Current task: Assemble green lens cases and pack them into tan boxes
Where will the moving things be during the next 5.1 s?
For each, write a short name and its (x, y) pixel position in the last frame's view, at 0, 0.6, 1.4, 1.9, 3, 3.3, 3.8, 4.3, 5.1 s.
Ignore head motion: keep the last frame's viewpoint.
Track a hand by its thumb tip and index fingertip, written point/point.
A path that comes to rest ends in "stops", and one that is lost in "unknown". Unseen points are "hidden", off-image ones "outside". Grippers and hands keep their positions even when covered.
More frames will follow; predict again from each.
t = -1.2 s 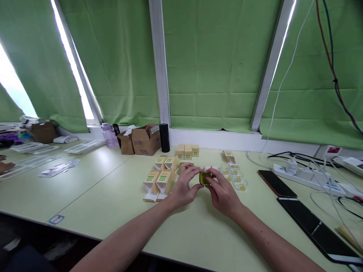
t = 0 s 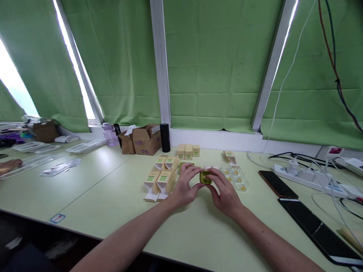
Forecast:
green lens case shell: (205, 178) (204, 175) (208, 176) (207, 181) (200, 171) (198, 169) (198, 171) (200, 173) (204, 176)
left hand: (203, 183)/(205, 171) (202, 176)/(202, 177) (198, 180)/(201, 168) (200, 184)/(211, 176) (200, 176)/(199, 165) (197, 172)/(198, 164) (196, 172)/(200, 166) (201, 173)/(201, 168) (206, 179)/(204, 171)
right hand: (210, 184)/(204, 177) (212, 184)/(207, 172) (211, 181)/(209, 170) (210, 183)/(209, 170) (221, 179)/(218, 176) (217, 172)/(215, 170) (217, 175)/(216, 169) (212, 176)/(210, 170) (208, 177)/(207, 177)

